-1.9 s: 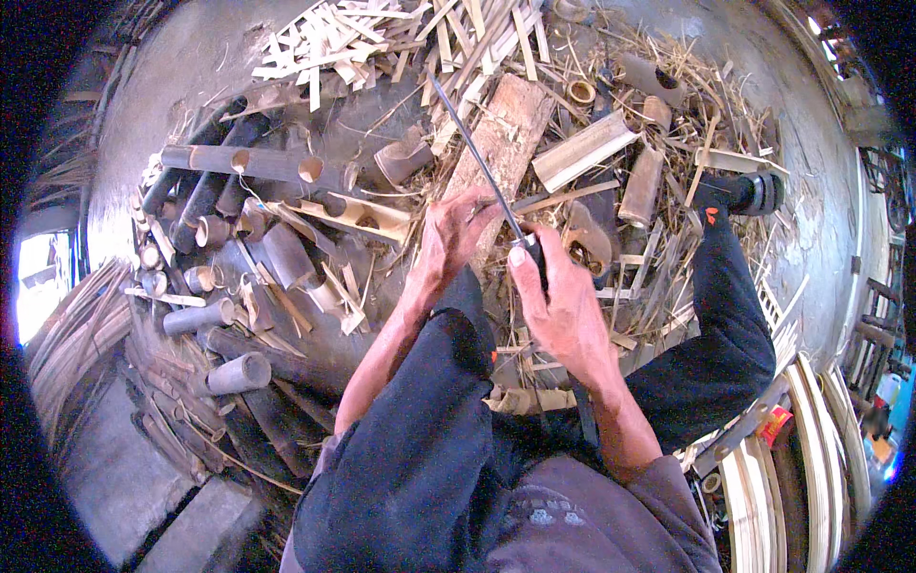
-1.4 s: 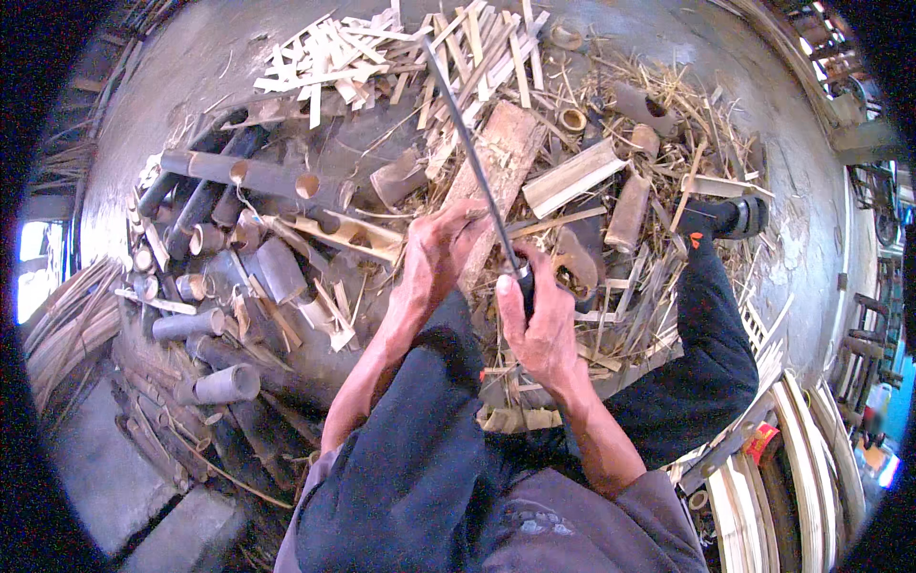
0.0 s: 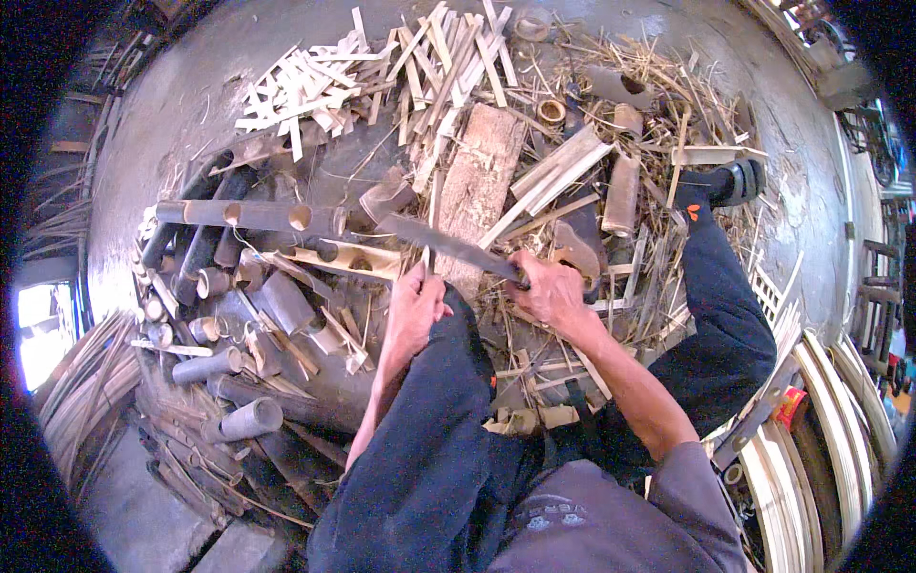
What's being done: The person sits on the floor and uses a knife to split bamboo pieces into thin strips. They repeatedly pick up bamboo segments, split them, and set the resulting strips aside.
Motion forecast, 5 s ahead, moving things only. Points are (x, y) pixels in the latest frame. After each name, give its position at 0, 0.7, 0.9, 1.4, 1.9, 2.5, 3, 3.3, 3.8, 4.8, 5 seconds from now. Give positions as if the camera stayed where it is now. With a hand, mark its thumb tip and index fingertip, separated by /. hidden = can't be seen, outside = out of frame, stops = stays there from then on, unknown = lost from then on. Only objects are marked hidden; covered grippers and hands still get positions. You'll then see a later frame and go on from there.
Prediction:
long knife with black handle: (455, 249) (429, 259) (561, 154) (455, 189) (483, 195) (455, 233) (431, 269) (555, 141) (565, 157) (432, 242) (554, 157)
flat bamboo strip: (432, 229) (453, 228) (467, 249) (416, 245) (431, 256) (456, 247) (460, 239) (446, 246) (433, 276) (445, 225) (452, 259)
left hand: (435, 276)/(439, 282) (435, 261)/(452, 257) (436, 293)/(452, 282) (476, 254)/(463, 222) (438, 317)/(447, 308) (429, 293)/(444, 275) (470, 277)/(473, 258) (464, 304)/(463, 271) (433, 328)/(436, 292) (444, 275)/(453, 257) (447, 303)/(456, 279)
right hand: (514, 288)/(519, 266) (504, 270)/(515, 257) (551, 210)/(562, 202) (483, 236)/(492, 230) (520, 224)/(535, 222) (564, 212)/(574, 215) (504, 281)/(510, 263) (558, 200)/(569, 203) (564, 206)/(579, 208) (501, 255)/(511, 243) (557, 206)/(567, 208)

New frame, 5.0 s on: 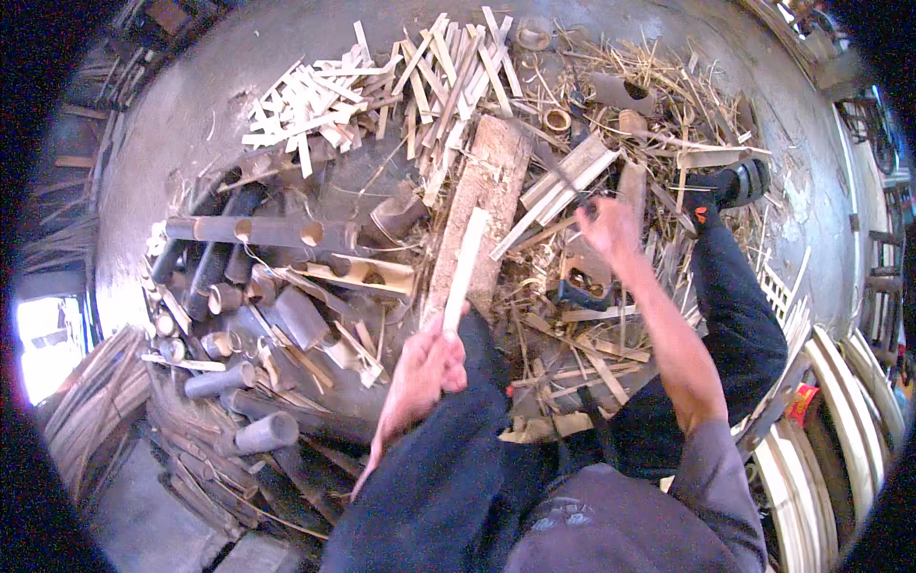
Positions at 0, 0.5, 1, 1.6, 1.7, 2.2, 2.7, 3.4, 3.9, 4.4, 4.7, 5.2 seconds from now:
long knife with black handle: (558, 172) (547, 223) (535, 270) (565, 275) (566, 275) (543, 265) (503, 204) (513, 232) (505, 236) (501, 231) (494, 228) (485, 221)
flat bamboo strip: (462, 279) (435, 279) (429, 237) (448, 275) (445, 268) (444, 238) (516, 262) (487, 255) (501, 257) (501, 255) (496, 255) (489, 259)
left hand: (460, 324)/(468, 299) (443, 338)/(439, 307) (441, 252)/(443, 236) (474, 262)/(468, 240) (466, 256)/(460, 238) (446, 233)/(446, 227) (484, 277)/(476, 271) (502, 258)/(493, 251) (511, 269)/(515, 248) (512, 264)/(512, 248) (511, 265)/(511, 249) (503, 267)/(502, 248)
right hand: (564, 221)/(574, 222) (567, 232)/(581, 238) (544, 313)/(545, 300) (568, 316)/(570, 289) (568, 320)/(569, 295) (551, 316)/(554, 288) (520, 283)/(532, 235) (538, 278)/(520, 268) (537, 273)/(528, 315) (535, 277)/(517, 300) (524, 282)/(513, 258) (516, 287)/(504, 256)

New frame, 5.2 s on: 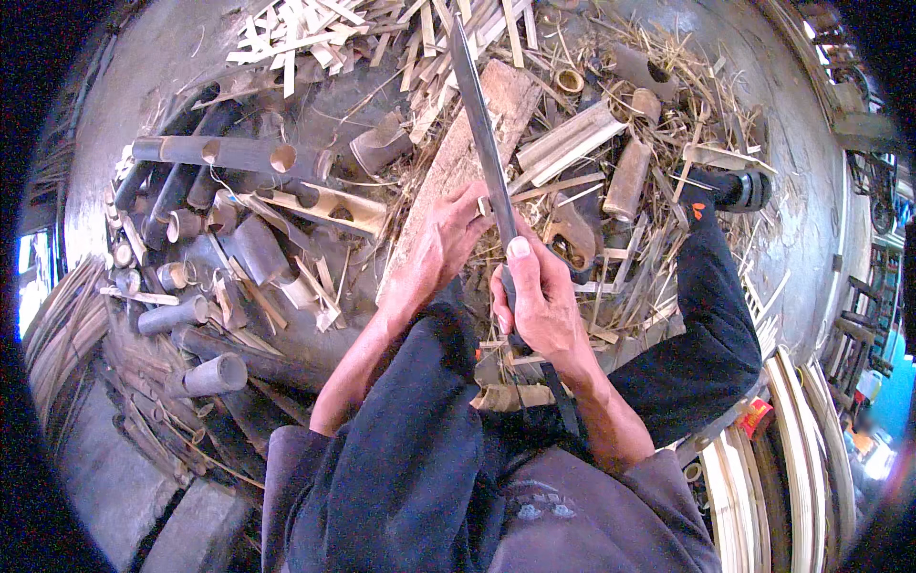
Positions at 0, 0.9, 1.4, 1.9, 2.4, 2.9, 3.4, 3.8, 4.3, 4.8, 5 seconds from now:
long knife with black handle: (491, 165) (508, 183) (509, 179) (500, 176) (477, 164) (473, 208) (483, 248) (415, 233) (477, 234) (518, 237) (524, 192)
flat bamboo strip: (482, 208) (495, 207) (498, 207) (489, 205) (475, 202) (475, 209) (445, 217) (418, 216) (429, 223) (458, 190) (460, 190)
left hand: (496, 219)/(499, 198) (505, 224)/(510, 204) (507, 222)/(511, 200) (496, 215)/(503, 191) (484, 207)/(487, 187) (472, 206)/(474, 187) (393, 211)/(401, 231) (347, 212)/(362, 227) (368, 217)/(387, 234) (447, 180)/(444, 157) (479, 196)/(474, 188)
right hand: (515, 244)/(503, 208) (534, 237)/(515, 282) (535, 240)/(516, 283) (523, 242)/(498, 231) (500, 250)/(494, 206) (481, 259)/(501, 217) (482, 266)/(475, 275) (439, 273)/(437, 286) (482, 271)/(476, 285) (519, 278)/(518, 254) (542, 253)/(531, 219)

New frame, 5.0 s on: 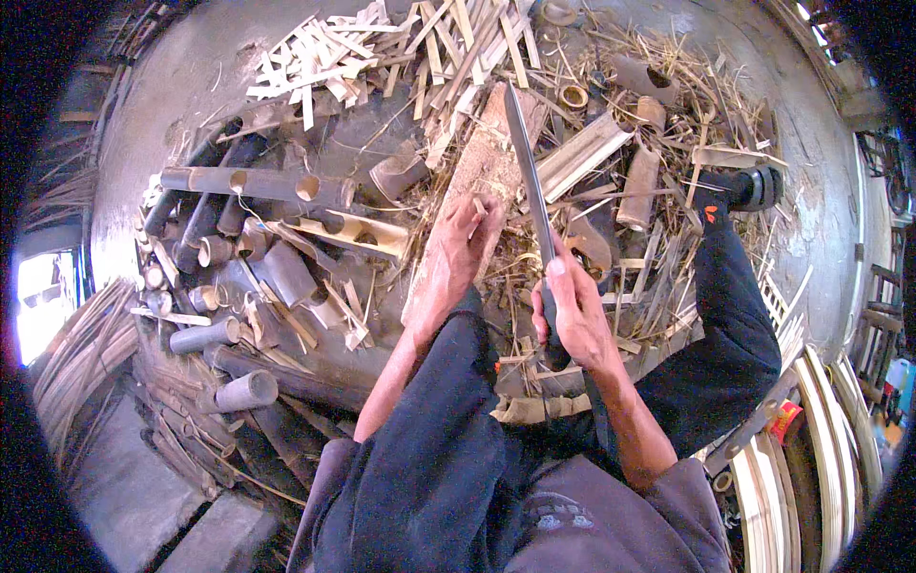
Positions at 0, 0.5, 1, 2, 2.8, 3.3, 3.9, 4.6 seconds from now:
long knife with black handle: (537, 208) (520, 200) (517, 196) (503, 178) (505, 197) (493, 208) (513, 275) (457, 251)
flat bamboo strip: (479, 209) (511, 218) (511, 217) (500, 210) (517, 187) (510, 169) (426, 167) (466, 219)
thin bamboo slat: hidden hidden hidden hidden hidden hidden (414, 208) (432, 174)
left hand: (497, 214)/(492, 206) (519, 230)/(523, 213) (520, 231)/(523, 210) (512, 238)/(510, 200) (543, 195)/(530, 152) (538, 171)/(526, 161) (362, 149)/(367, 149) (415, 207)/(414, 227)
right hand: (555, 263)/(545, 233) (548, 241)/(534, 285) (544, 244)/(529, 277) (533, 259)/(526, 225) (522, 244)/(529, 254) (507, 244)/(513, 243) (531, 322)/(537, 294) (490, 310)/(496, 300)

